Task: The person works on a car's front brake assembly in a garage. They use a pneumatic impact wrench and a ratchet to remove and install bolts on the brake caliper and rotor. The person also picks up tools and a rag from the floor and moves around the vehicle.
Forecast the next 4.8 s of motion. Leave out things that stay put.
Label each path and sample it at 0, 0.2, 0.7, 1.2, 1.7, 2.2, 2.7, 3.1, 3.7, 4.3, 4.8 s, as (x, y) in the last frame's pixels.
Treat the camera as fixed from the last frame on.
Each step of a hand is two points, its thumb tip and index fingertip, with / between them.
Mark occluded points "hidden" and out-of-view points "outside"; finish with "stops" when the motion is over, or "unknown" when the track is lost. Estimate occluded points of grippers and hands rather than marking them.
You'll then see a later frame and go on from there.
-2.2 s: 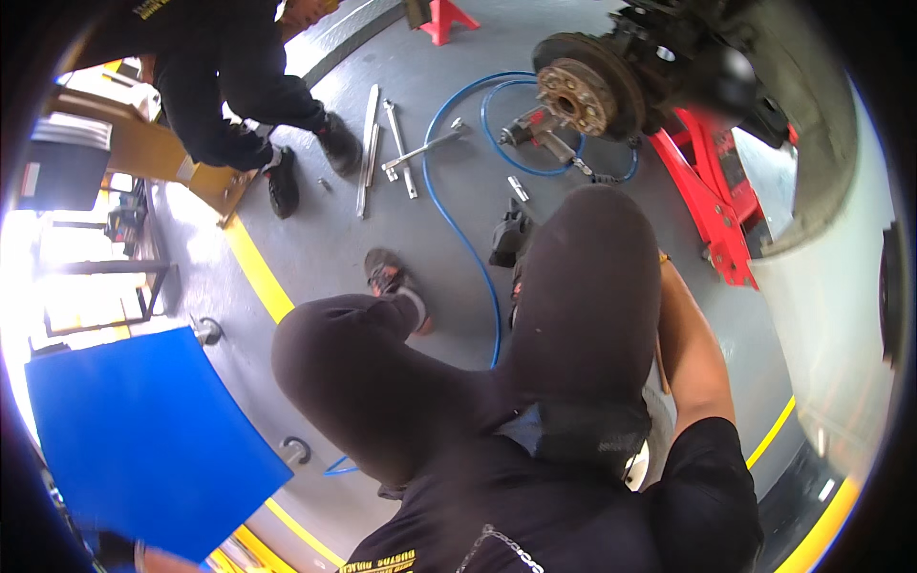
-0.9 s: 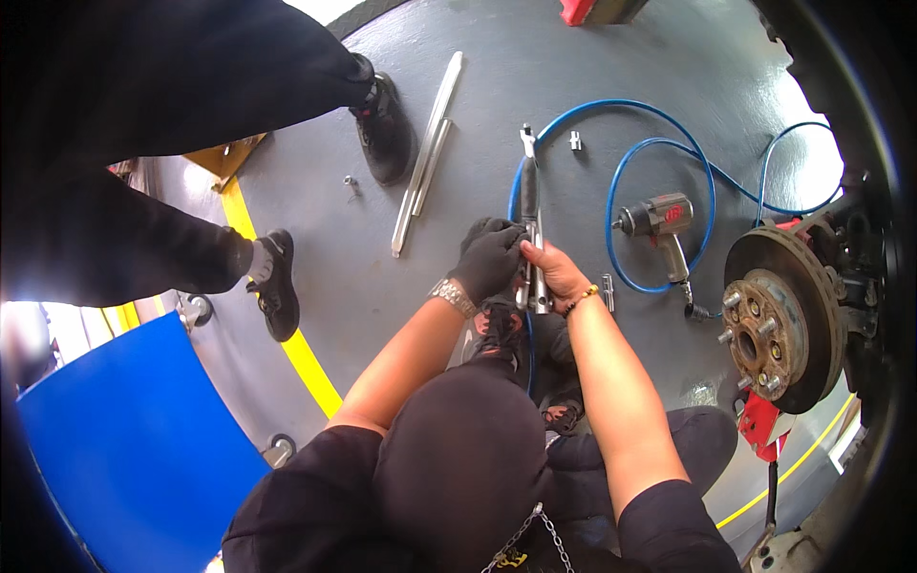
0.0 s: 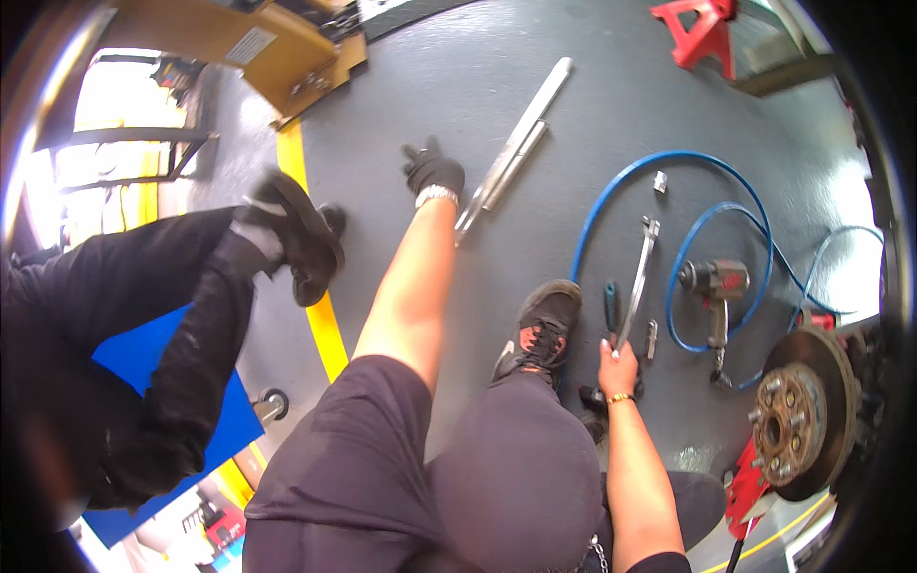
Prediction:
ratchet with teal handle: (613, 332) (630, 338) (634, 340) (629, 332) (646, 327) (684, 335) (687, 219) (699, 149) (661, 136) (622, 126) (622, 168)
chrome breaker bar: (635, 298) (650, 297) (652, 290) (647, 282) (679, 287) (721, 313) (710, 210) (706, 145) (697, 131) (654, 121) (604, 96)
short chrome socket: (661, 182) (661, 182) (661, 182) (661, 182) (654, 192) (595, 193) (523, 198) hidden hidden hidden hidden
deep chrome socket: (652, 340) (652, 340) (652, 340) (652, 340) (620, 289) (580, 234) (536, 182) (562, 188) stops
small metal bolt: (421, 155) (437, 169) (333, 119) hidden hidden hidden hidden hidden hidden hidden hidden
left hand: (448, 164)/(431, 145) (437, 173)/(437, 172) (358, 118)/(339, 112) (498, 221)/(488, 197) (648, 203)/(655, 200) (641, 347)/(635, 342) (540, 197)/(538, 188) (547, 190)/(557, 174) (534, 190)/(551, 170) (549, 189)/(560, 170) (544, 188)/(554, 167)
right hand: (603, 341)/(611, 340) (619, 350)/(626, 347) (629, 351)/(635, 347) (612, 348)/(619, 347) (635, 347)/(637, 345) (660, 356)/(665, 349) (663, 232)/(666, 228) (695, 147)/(691, 147) (666, 109)/(664, 114) (611, 137)/(614, 118) (609, 119)/(609, 99)

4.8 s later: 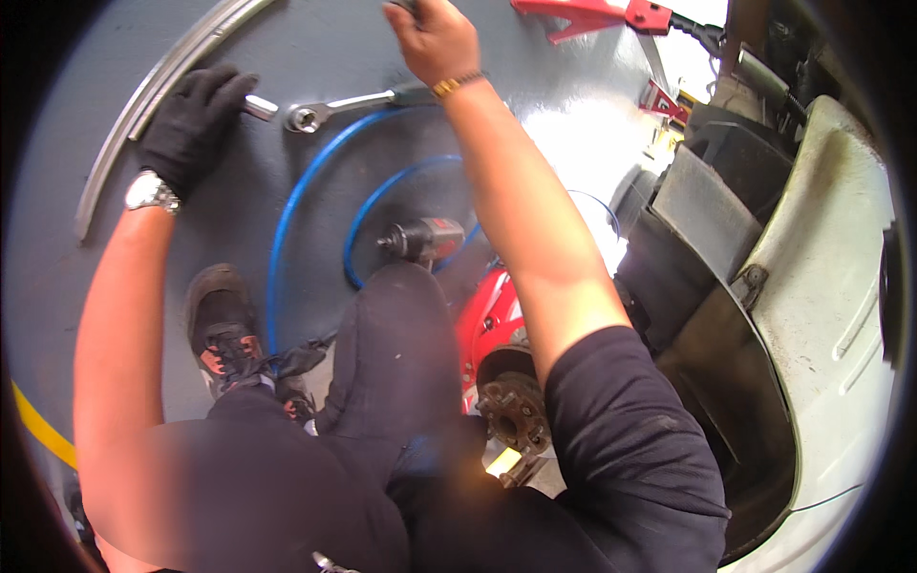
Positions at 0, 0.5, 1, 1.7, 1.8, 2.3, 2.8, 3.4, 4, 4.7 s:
ratchet with teal handle: (358, 102) (358, 102) (364, 95) (286, 224) (291, 288) (152, 300) (119, 244) (151, 271) (108, 276) (137, 296)
chrome breaker bar: (413, 7) (451, 55) (402, 77) (325, 206) (315, 281) (135, 204) (119, 168) (144, 193) (88, 226) (119, 223)
long flat steel pry bar: (143, 93) (143, 93) (143, 93) (166, 80) (180, 61) (71, 369) (100, 376) (151, 285) (99, 277) (96, 282)
short steel pipe: (175, 79) (175, 79) (175, 79) (174, 73) (167, 82) (85, 352) (102, 297) (124, 270) (85, 278) (104, 292)
deep chrome socket: (259, 107) (248, 107) (277, 96) (179, 216) (166, 241) (119, 378) (93, 279) hidden hidden hidden
pneumatic impact wrench: (426, 239) (426, 239) (426, 239) (426, 239) (426, 239) (426, 239) (426, 239) (426, 239) (425, 230) (504, 201)
blue air hose: (372, 119) (372, 119) (372, 119) (372, 119) (372, 119) (372, 119) (372, 119) (372, 119) (372, 119) (444, 131)
left hand: (223, 106)/(249, 76) (205, 107)/(237, 76) (245, 99)/(251, 75) (174, 71)/(161, 56) (152, 84)/(140, 68) (103, 340)/(97, 275) (129, 299)/(116, 241) (137, 267)/(149, 248) (91, 276)/(105, 251) (122, 295)/(131, 272)
right hand: (377, 23)/outside (304, 19)/outside (381, 91)/(373, 57) (284, 203)/(277, 186) (272, 278)/(271, 260) (106, 205)/(134, 198) (86, 165)/(82, 189) (388, 190)/(416, 181) (406, 250)/(426, 242) (519, 216)/(537, 214)

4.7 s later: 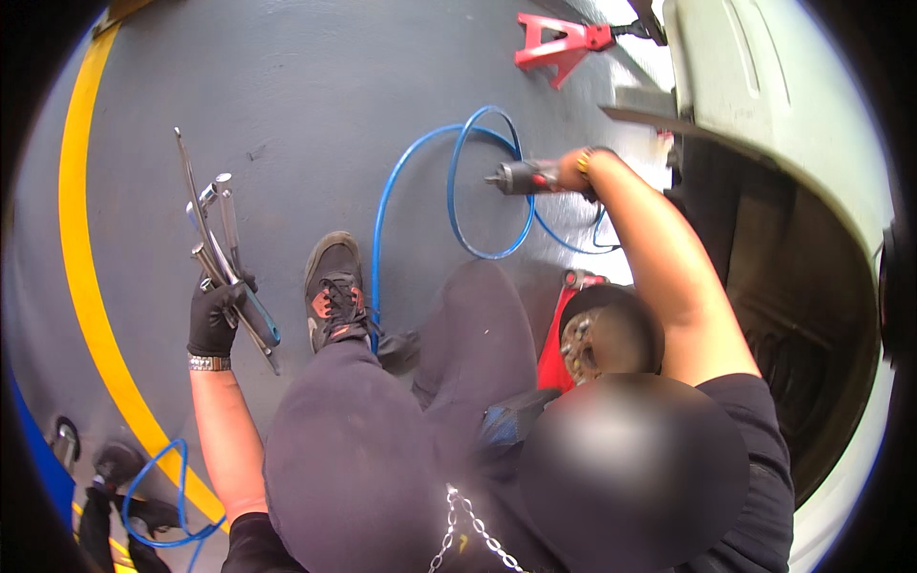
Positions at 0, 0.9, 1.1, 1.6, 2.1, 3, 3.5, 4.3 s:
ratchet with teal handle: (246, 294) (230, 308) (232, 316) (228, 336) (223, 344) (275, 309) (240, 461) outside
chrome breaker bar: (231, 236) (200, 249) (204, 248) (198, 262) (197, 267) (269, 257) (213, 403) (175, 512)
long flat steel pry bar: (218, 258) (208, 278) (217, 287) (210, 308) (210, 313) (252, 258) (188, 395) (134, 472)
short steel pipe: (218, 284) (200, 296) (197, 299) (195, 318) (195, 321) (246, 292) (195, 442) (156, 554)
pneumatic impact wrench: (533, 178) (514, 94) (516, 85) (596, 139) hidden hidden hidden hidden
blue air hose: (458, 127) (421, 115) (408, 109) (449, 104) stops
left hand: (234, 289)/(241, 276) (220, 297)/(219, 270) (216, 300)/(214, 275) (217, 326)/(214, 298) (210, 324)/(211, 299) (261, 302)/(271, 286) (235, 476)/(228, 423) outside/(181, 516)
right hand: (553, 189)/(569, 186) (459, 121)/(455, 105) (470, 103)/(471, 87) (594, 162)/(598, 157) (596, 195)/(603, 194) (639, 330)/(662, 308) (644, 319)/(650, 303) (578, 320)/(579, 314)

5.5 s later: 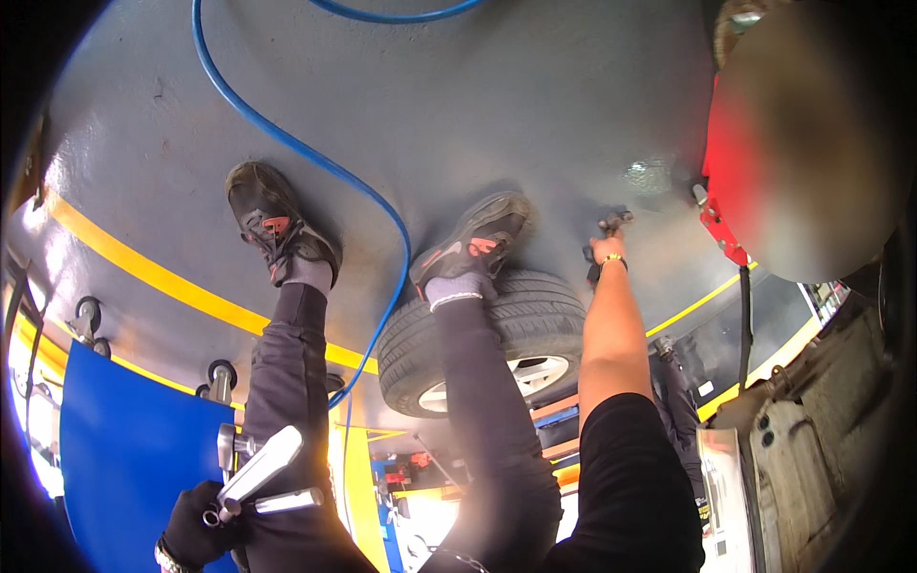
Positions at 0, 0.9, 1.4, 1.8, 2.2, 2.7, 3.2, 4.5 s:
ratchet with teal handle: (232, 466) (250, 499) outside outside outside outside (619, 565) hidden
chrome breaker bar: (236, 451) (254, 475) (218, 571) outside outside outside (615, 561) (666, 472)
long flat steel pry bar: (258, 470) (277, 456) outside outside hidden outside (626, 563) (667, 471)
short steel pipe: (279, 503) (317, 457) outside hidden hidden hidden hidden hidden
wooden-handled hammer: (613, 236) (530, 318) outside outside outside (420, 550) (412, 566) hidden
black rag: (599, 258) (475, 311) outside outside outside (414, 572) outside hidden
left hand: (245, 533)/(232, 512) (289, 498)/(282, 459) outside/(254, 571) unknown
right hand: (598, 240)/(617, 232) (481, 343)/(501, 308) outside outside outside (439, 563)/(437, 554) outside/(425, 569) (577, 521)/(574, 519)

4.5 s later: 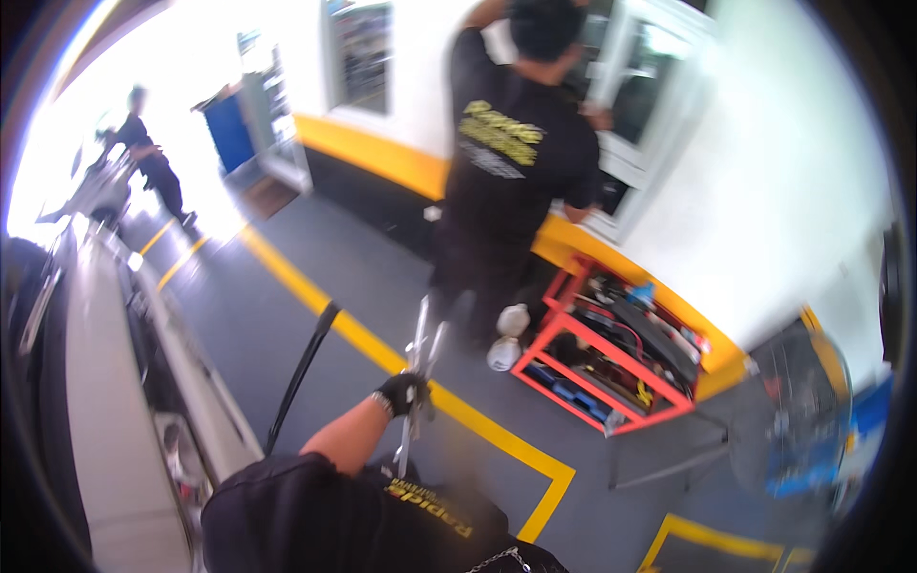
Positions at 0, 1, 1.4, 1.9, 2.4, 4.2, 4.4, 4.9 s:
ratchet with teal handle: hidden hidden hidden hidden (167, 245) (105, 324) (103, 345) (113, 395)
chrome breaker bar: (428, 365) (294, 254) (238, 272) (186, 221) (164, 243) (106, 331) (104, 352) (112, 401)
long flat steel pry bar: (414, 384) (311, 261) (256, 275) (197, 225) (160, 249) (105, 331) (104, 355) (113, 402)
wooden-handled hammer: hidden hidden hidden hidden (240, 166) (87, 323) (88, 353) (94, 381)
black rag: hidden hidden hidden hidden (248, 167) (91, 316) (94, 362) (100, 387)
left hand: (423, 379)/(426, 383) (298, 258)/(306, 254) (243, 278)/(248, 272) (189, 225)/(194, 224) (164, 247)/(166, 248) (105, 322)/(107, 327) (103, 345)/(105, 350) (112, 396)/(115, 400)
right hand: (574, 478)/(590, 464) (509, 248)/(516, 244) (395, 193)/(398, 191) (321, 194)/(322, 195) (247, 173)/(253, 174) (97, 321)/(98, 324) (100, 365)/(101, 367) (107, 386)/(106, 389)

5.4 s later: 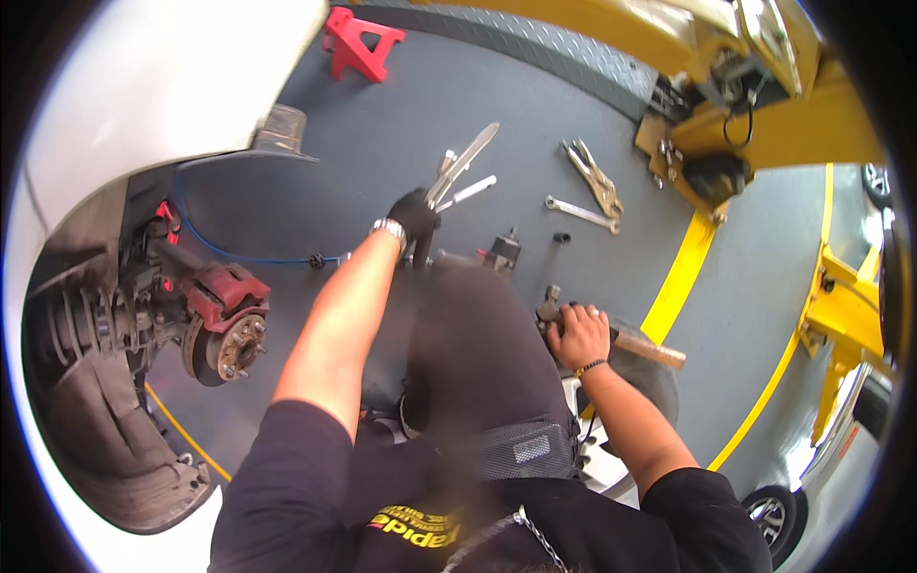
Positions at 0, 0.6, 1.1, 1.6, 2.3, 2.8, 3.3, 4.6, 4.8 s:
ratchet with teal handle: (427, 229) (498, 171) (487, 183) stops
chrome breaker bar: (447, 205) (481, 167) (474, 158) stops
long flat steel pry bar: (434, 198) (492, 166) (483, 156) stops
short steel pipe: (421, 247) (483, 171) (483, 163) hidden hidden hidden hidden hidden hidden
wooden-handled hammer: (605, 331) (609, 333) (594, 269) (559, 198) (547, 226) stops
black rag: (559, 327) (576, 320) (546, 234) (544, 215) (507, 293) (507, 293) (507, 293) (507, 293) hidden
left hand: (436, 221)/(430, 204) (482, 168)/(489, 164) (449, 238)/(442, 210) (322, 376)/(317, 346) outside/(194, 552) outside/(190, 548) outside (266, 499)/(249, 486) (206, 411)/(196, 398)
right hand: (557, 325)/(566, 312) (552, 326)/(561, 315) (543, 247)/(554, 237) (533, 199)/(541, 180) (510, 481)/(496, 466) (479, 459)/(467, 444) outside outside (393, 408)/(359, 382)

